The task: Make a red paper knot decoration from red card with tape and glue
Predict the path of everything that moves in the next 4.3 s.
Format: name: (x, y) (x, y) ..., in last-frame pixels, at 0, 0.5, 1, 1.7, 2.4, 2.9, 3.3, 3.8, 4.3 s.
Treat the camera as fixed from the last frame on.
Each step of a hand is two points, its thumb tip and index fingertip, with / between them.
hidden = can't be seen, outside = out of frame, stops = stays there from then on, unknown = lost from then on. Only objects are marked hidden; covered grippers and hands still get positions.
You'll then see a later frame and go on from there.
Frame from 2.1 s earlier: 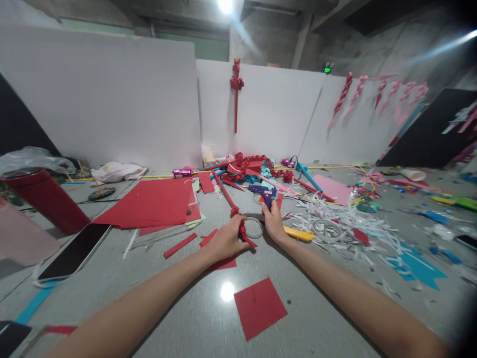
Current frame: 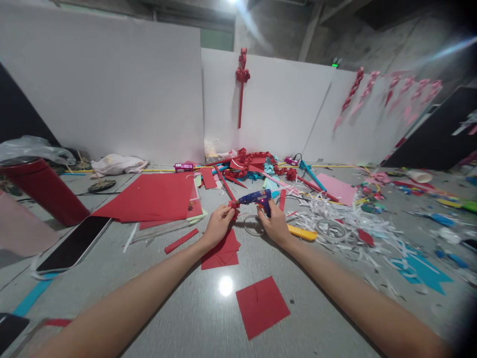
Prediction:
blue hot glue gun: (258, 198) (257, 198) (257, 198) (261, 195) (279, 181) (262, 193) (265, 193) (269, 195) (269, 195)
left hand: (235, 209)/(238, 217) (235, 209)/(238, 217) (234, 208)/(239, 215) (231, 206)/(236, 212) (230, 206)/(235, 211) (229, 205)/(234, 211) (225, 204)/(230, 212) (229, 205)/(235, 210) (239, 211)/(241, 217)
right hand: (259, 209)/(260, 196) (259, 209)/(259, 197) (260, 209)/(259, 199) (263, 206)/(264, 199) (276, 189)/(278, 191) (263, 199)/(266, 200) (267, 196)/(270, 194) (258, 194)/(259, 192) (242, 211)/(239, 210)

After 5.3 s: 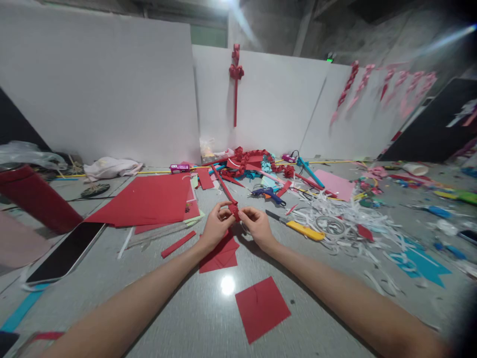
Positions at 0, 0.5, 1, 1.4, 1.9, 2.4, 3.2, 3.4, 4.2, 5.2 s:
left hand: (238, 214)/(233, 205) (235, 212)/(235, 212) (235, 215)/(241, 208) (233, 216)/(240, 209) (234, 217)/(242, 209) (232, 217)/(240, 209) (233, 219)/(241, 210) (232, 214)/(236, 207) (238, 214)/(239, 217) (236, 214)/(238, 217)

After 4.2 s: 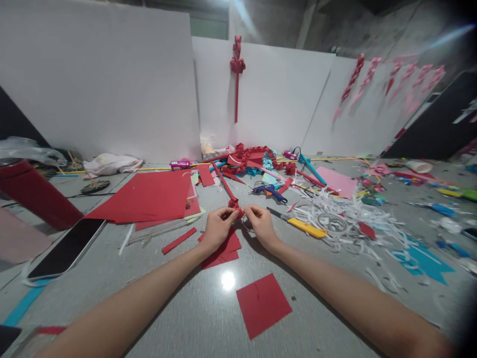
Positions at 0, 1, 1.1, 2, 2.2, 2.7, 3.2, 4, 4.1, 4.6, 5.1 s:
left hand: (239, 211)/(240, 214) (238, 211)/(239, 214) (237, 211)/(238, 214) (237, 210)/(239, 214) (238, 210)/(238, 214) (236, 209)/(237, 214) (228, 204)/(228, 216) (237, 210)/(238, 213) (236, 209)/(237, 212) (237, 211)/(238, 215) (226, 199)/(228, 212)

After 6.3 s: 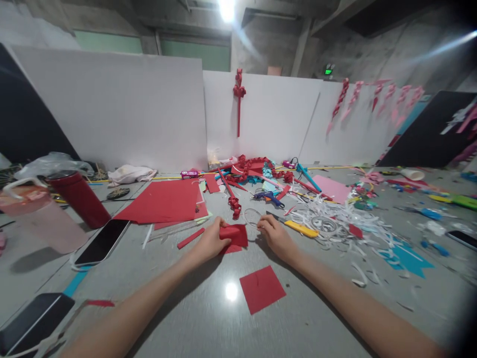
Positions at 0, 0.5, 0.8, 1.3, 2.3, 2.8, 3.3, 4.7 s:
thin white tape roll: (253, 217) (253, 232) (251, 236) (250, 234) (248, 229) (248, 229) (243, 233) (239, 241)
left hand: (229, 240)/(227, 230) (237, 232)/(242, 231) (242, 232)/(244, 235) (239, 230)/(242, 234) (241, 232)/(243, 240) (240, 231)/(240, 240) (236, 226)/(231, 238) unknown
right hand: (262, 228)/(256, 228) (258, 239)/(253, 236) (258, 242)/(250, 242) (260, 240)/(260, 224) (257, 246)/(258, 231) (257, 243)/(254, 226) (255, 246)/(248, 236) (258, 250)/(247, 236)

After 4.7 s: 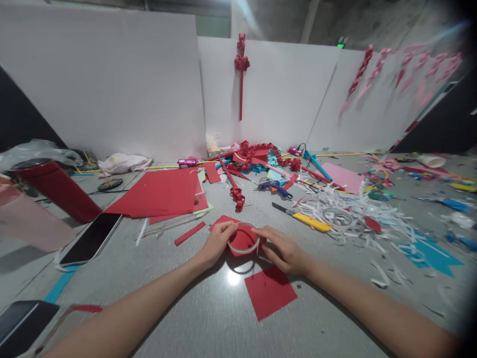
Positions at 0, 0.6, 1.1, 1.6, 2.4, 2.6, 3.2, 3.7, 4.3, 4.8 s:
thin white tape roll: (244, 240) (268, 223) (255, 234) (257, 235) (262, 237) (262, 237) (264, 237) stops
small red card piece: hidden (243, 225) (246, 227) (249, 227) (249, 227) (249, 227) (250, 229) (252, 231) (252, 237) (253, 242)
right hand: (266, 250)/(252, 234) (271, 237)/(270, 241) (257, 240)/(257, 248) (259, 244)/(256, 248) (257, 246)/(261, 254) (257, 246)/(262, 256) (257, 246)/(263, 257) (257, 248)/(263, 256) (257, 245)/(263, 252) (256, 245)/(262, 250)

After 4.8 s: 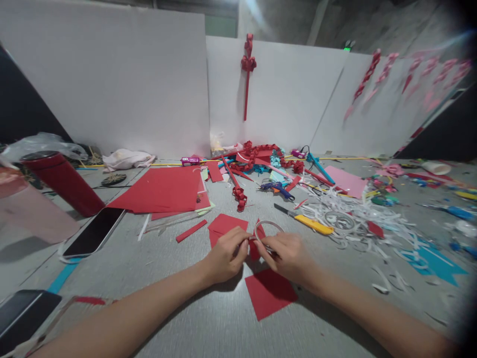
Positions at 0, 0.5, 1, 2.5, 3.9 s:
left hand: (248, 244)/(256, 243) (250, 240)/(251, 246) (240, 228)/(238, 238) (243, 232)/(246, 226) (238, 240)/(246, 228)
right hand: (258, 245)/(264, 251) (259, 245)/(263, 248) (263, 230)/(267, 234) (262, 238)/(262, 234) (261, 248)/(260, 248)

